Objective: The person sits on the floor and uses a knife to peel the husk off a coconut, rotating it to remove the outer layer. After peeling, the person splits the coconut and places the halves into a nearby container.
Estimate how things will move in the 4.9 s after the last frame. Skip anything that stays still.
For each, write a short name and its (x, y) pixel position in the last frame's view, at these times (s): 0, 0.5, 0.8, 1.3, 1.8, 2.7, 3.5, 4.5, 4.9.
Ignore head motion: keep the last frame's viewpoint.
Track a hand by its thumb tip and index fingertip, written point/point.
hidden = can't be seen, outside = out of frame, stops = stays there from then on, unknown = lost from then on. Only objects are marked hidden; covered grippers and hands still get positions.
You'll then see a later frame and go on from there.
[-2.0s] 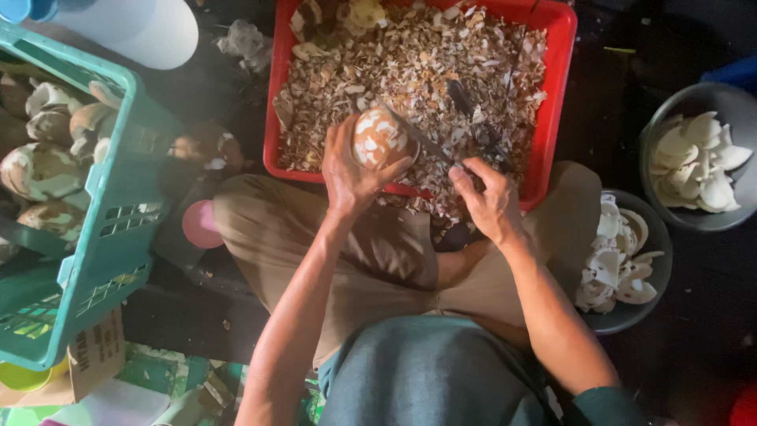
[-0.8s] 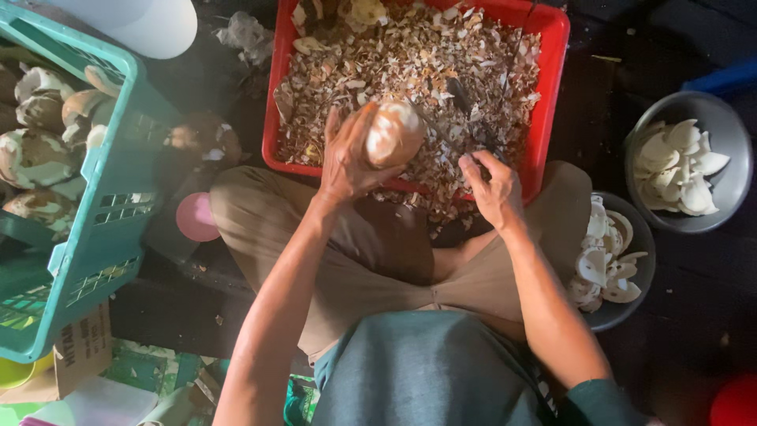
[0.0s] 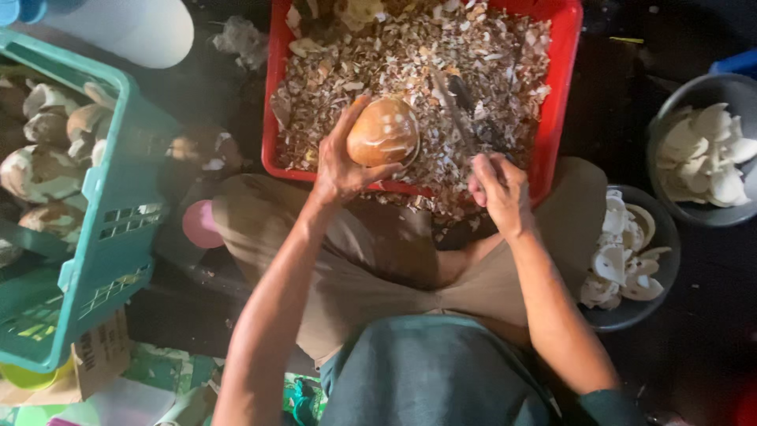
coconut: (382, 133) (379, 140) (390, 138) (388, 141) (396, 138) (391, 140) (375, 140) (389, 142) (395, 142)
large knife with wooden handle: (459, 123) (457, 140) (461, 117) (491, 68) (504, 90) stops
small dark peeling knife: (461, 92) (461, 92) (461, 92) (461, 92) (461, 92) (404, 100) (331, 146) (396, 111) (398, 105)
left hand: (400, 169)/(366, 98) (403, 165)/(358, 112) (412, 158)/(364, 116) (402, 157)/(378, 102) (418, 162)/(376, 102) (415, 163)/(376, 103) (400, 146)/(386, 112) (411, 168)/(382, 105) (412, 171)/(382, 111)
right hand: (480, 160)/(474, 173) (466, 169)/(469, 184) (480, 147)/(478, 151) (491, 118)/(499, 111) (471, 134)/(485, 118) (427, 129)/(424, 124) (367, 139)/(368, 131) (404, 119)/(397, 122) (406, 122)/(403, 119)

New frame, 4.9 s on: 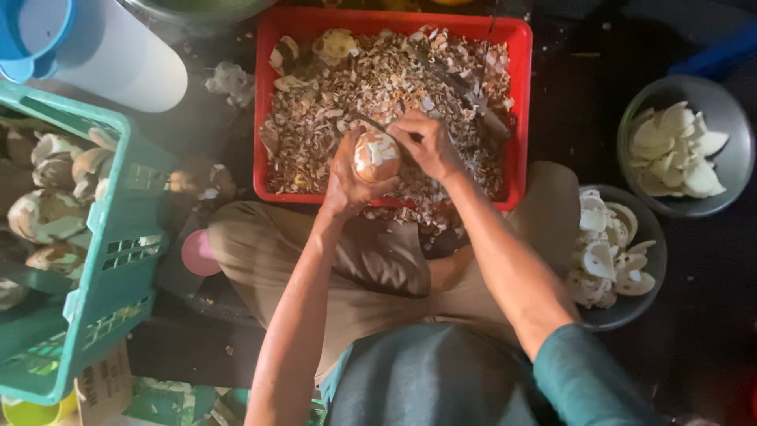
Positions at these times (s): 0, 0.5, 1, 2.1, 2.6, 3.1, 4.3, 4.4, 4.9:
small dark peeling knife: (375, 124) (379, 132) hidden (372, 129) (372, 128) (388, 128) (401, 113) (397, 133) (370, 134)
left hand: (396, 182)/(360, 131) (399, 174)/(345, 135) (390, 173)/(356, 122) (390, 178)/(368, 138) (388, 161)/(354, 130) (401, 174)/(346, 130) (411, 178)/(350, 124) (407, 178)/(360, 119) (399, 169)/(362, 128)
right hand: (383, 138)/(381, 136) (393, 148)/(390, 143) (378, 154)/(378, 150) (378, 141)/(377, 141) (383, 143)/(382, 142) (403, 141)/(396, 136) (418, 129)/(414, 131) (403, 146)/(398, 142) (380, 150)/(379, 147)

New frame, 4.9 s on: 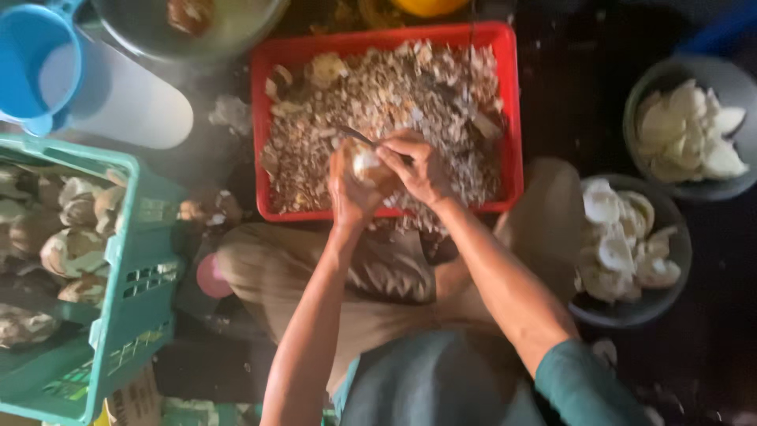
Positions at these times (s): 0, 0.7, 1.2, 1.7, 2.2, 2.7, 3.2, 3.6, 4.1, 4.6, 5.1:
coconut: (369, 164) (364, 165) (370, 158) (366, 152) (367, 159) (359, 156) (363, 165) (366, 158) (368, 158) (364, 149) (361, 153)
small dark peeling knife: (362, 140) (397, 123) (357, 130) (367, 128) (370, 131) (329, 150) (338, 149) (366, 123) (365, 123) (364, 122) (346, 152)
left hand: (394, 172)/(354, 134) (384, 194)/(337, 127) (392, 175)/(356, 131) (387, 165)/(350, 131) (384, 164)/(348, 123) (387, 169)/(351, 125) (395, 175)/(359, 132) (389, 170)/(337, 135) (390, 170)/(354, 119) (395, 169)/(335, 126) (384, 168)/(355, 141)
right hand: (372, 154)/(372, 151) (409, 140)/(405, 137) (358, 130)/(360, 132) (379, 137)/(375, 134) (386, 149)/(382, 139) (357, 153)/(353, 140) (362, 147)/(362, 142) (373, 137)/(371, 140) (383, 151)/(381, 155) (384, 144)/(380, 142) (372, 165)/(371, 153)

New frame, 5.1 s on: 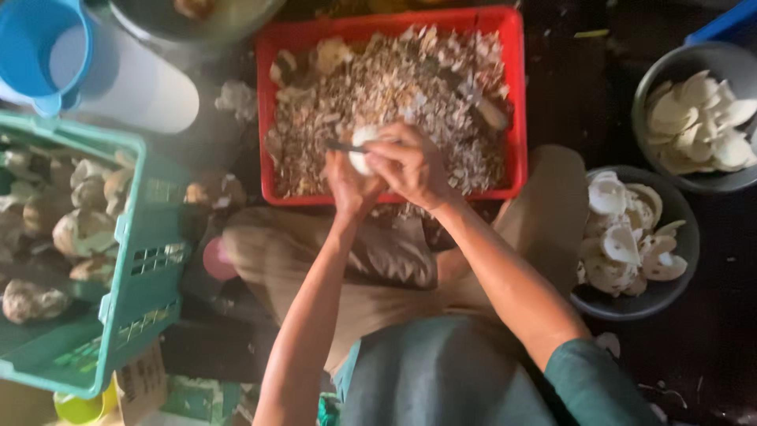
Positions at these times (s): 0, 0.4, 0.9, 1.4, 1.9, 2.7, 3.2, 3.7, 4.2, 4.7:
small dark peeling knife: (350, 148) (337, 147) (367, 122) (368, 126) (374, 120) (365, 129) (379, 133) (407, 122) (353, 133) (361, 127)
left hand: (388, 165)/(360, 139) (383, 159)/(350, 133) (392, 175)/(354, 135) (388, 175)/(355, 141) (393, 167)/(347, 136) (396, 157)/(363, 134) (401, 161)/(359, 129) (393, 181)/(343, 130) (393, 169)/(366, 137) (394, 173)/(354, 133)
right hand: (374, 160)/(374, 149) (356, 151)/(352, 145) (381, 138)/(379, 134) (382, 140)/(381, 137) (385, 136)/(382, 136) (376, 145)/(373, 139) (393, 152)/(387, 150) (423, 139)/(418, 137) (367, 144)/(361, 139) (377, 156)/(369, 151)

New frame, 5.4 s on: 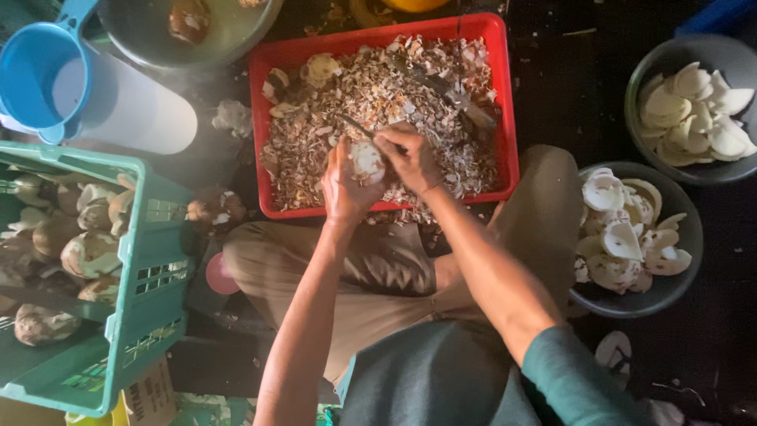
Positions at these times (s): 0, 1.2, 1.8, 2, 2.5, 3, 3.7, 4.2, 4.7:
small dark peeling knife: (361, 129) (352, 138) (357, 132) (385, 121) (373, 124) (361, 127) (385, 136) (339, 135) (338, 143)
left hand: (387, 173)/(345, 138) (385, 177)/(337, 146) (388, 171)/(337, 143) (389, 186)/(325, 142) (387, 182)/(353, 149) (379, 175)/(350, 148) (383, 182)/(348, 132) (384, 179)/(334, 144) (394, 184)/(335, 138)
right hand: (371, 144)/(369, 143) (362, 152)/(362, 148) (380, 147)/(373, 144) (398, 135)/(392, 133) (359, 145)/(360, 146) (375, 142)/(374, 136) (401, 151)/(398, 147) (354, 144)/(353, 139) (378, 148)/(379, 154)

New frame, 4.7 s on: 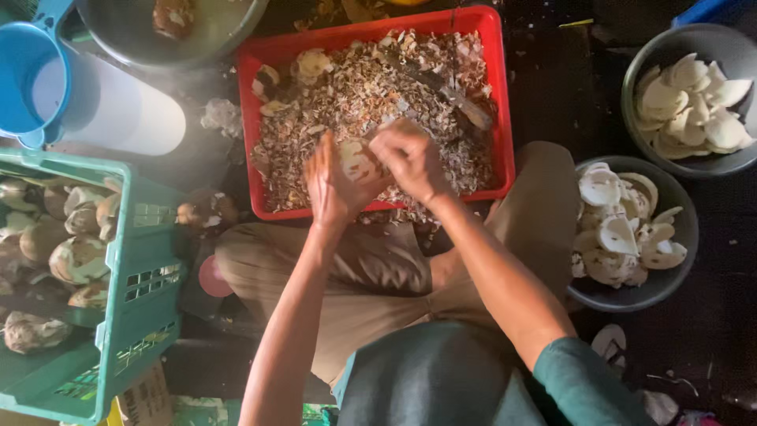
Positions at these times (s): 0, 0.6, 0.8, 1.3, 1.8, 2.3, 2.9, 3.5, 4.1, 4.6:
small dark peeling knife: (331, 138) (330, 148) (344, 138) (345, 137) (346, 137) (348, 137) (354, 129) (361, 123) hidden hidden
left hand: (389, 180)/(329, 133) (375, 159)/(343, 139) (378, 163)/(337, 135) (376, 164)/(347, 145) (384, 168)/(353, 135) (383, 163)/(344, 134) (380, 169)/(334, 138) (380, 173)/(346, 131) (379, 170)/(342, 138) (379, 153)/(352, 134)
right hand: (373, 143)/(374, 150) (355, 153)/(354, 153) (361, 149)/(359, 150) (387, 132)/(382, 127) (353, 142)/(350, 138) (369, 150)/(366, 142) (358, 140)/(358, 140) (379, 137)/(379, 133) (382, 149)/(380, 159) (374, 144)/(371, 143)

